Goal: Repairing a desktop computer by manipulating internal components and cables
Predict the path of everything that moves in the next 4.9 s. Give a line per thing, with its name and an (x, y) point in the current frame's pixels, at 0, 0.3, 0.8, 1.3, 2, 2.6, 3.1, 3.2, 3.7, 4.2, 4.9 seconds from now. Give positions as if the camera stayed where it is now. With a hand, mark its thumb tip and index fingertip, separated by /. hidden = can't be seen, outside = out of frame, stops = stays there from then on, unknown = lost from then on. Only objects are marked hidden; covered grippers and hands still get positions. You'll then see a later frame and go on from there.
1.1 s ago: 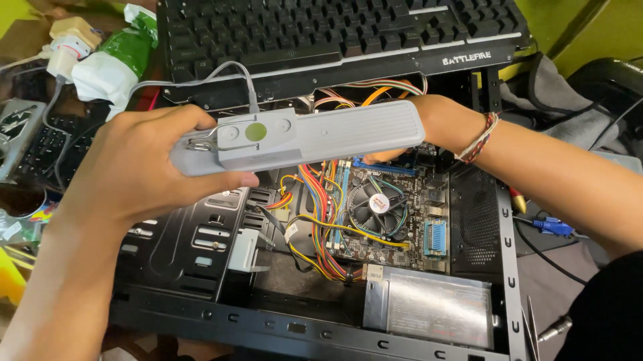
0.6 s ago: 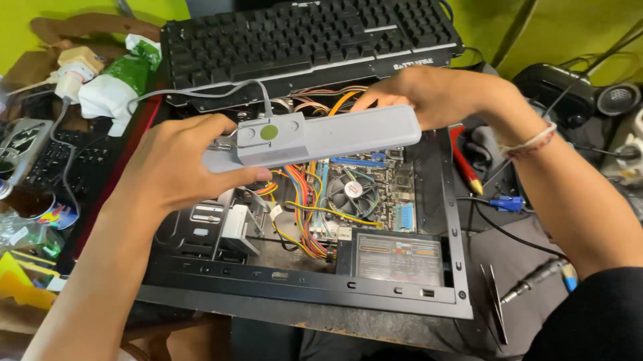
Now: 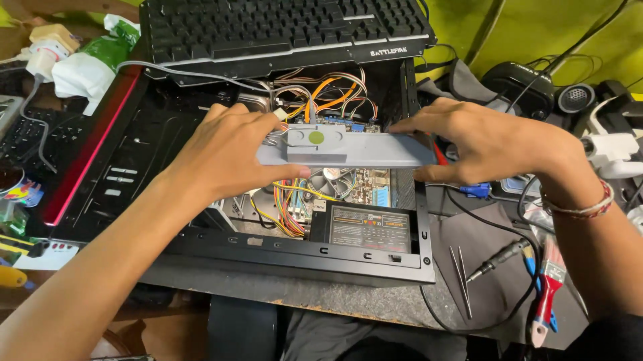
grey LED bar lamp: (344, 148) (341, 144) (252, 135) stops
small brown glass bottle with blue cap: (12, 185) (12, 185) (12, 185) (12, 185) (12, 185) (26, 180) outside outside (3, 184) (13, 184) (13, 180)
left hand: (308, 175)/(280, 135) (302, 175)/(275, 115) (65, 217)/(58, 198) (36, 265)/(29, 253) (73, 247)/(45, 231) (67, 236)/(37, 225) (34, 223)/(35, 212) (40, 225)/(41, 214) (24, 215)/(32, 214) (29, 217)/(32, 213) (39, 213)/(32, 207)
right hand: (416, 180)/(391, 131) (379, 166)/(348, 98) (186, 222)/(107, 187) outside outside (13, 174)/(5, 166) outside outside outside outside outside

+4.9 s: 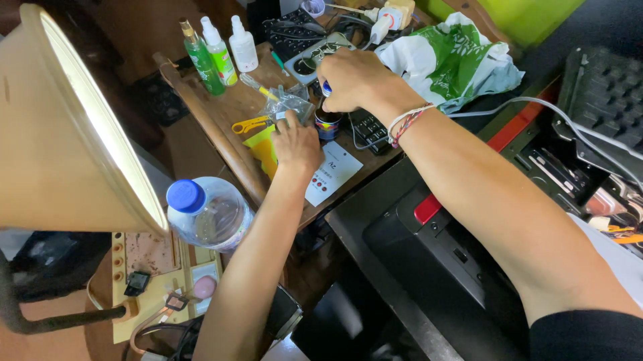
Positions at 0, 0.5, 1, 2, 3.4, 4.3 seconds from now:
white card with red dots: (333, 171) (333, 171) (333, 171) (335, 184) stops
left hand: (313, 144)/(307, 135) (313, 141)/(309, 135) (314, 142)/(311, 135) (326, 154)/(312, 133) (320, 156)/(311, 134) (325, 148)/(319, 136)
right hand: (326, 110)/(323, 85) (341, 98)/(326, 90) (343, 94)/(323, 94) (344, 95)/(315, 80) (353, 148)/(364, 131) (344, 135)/(357, 129)

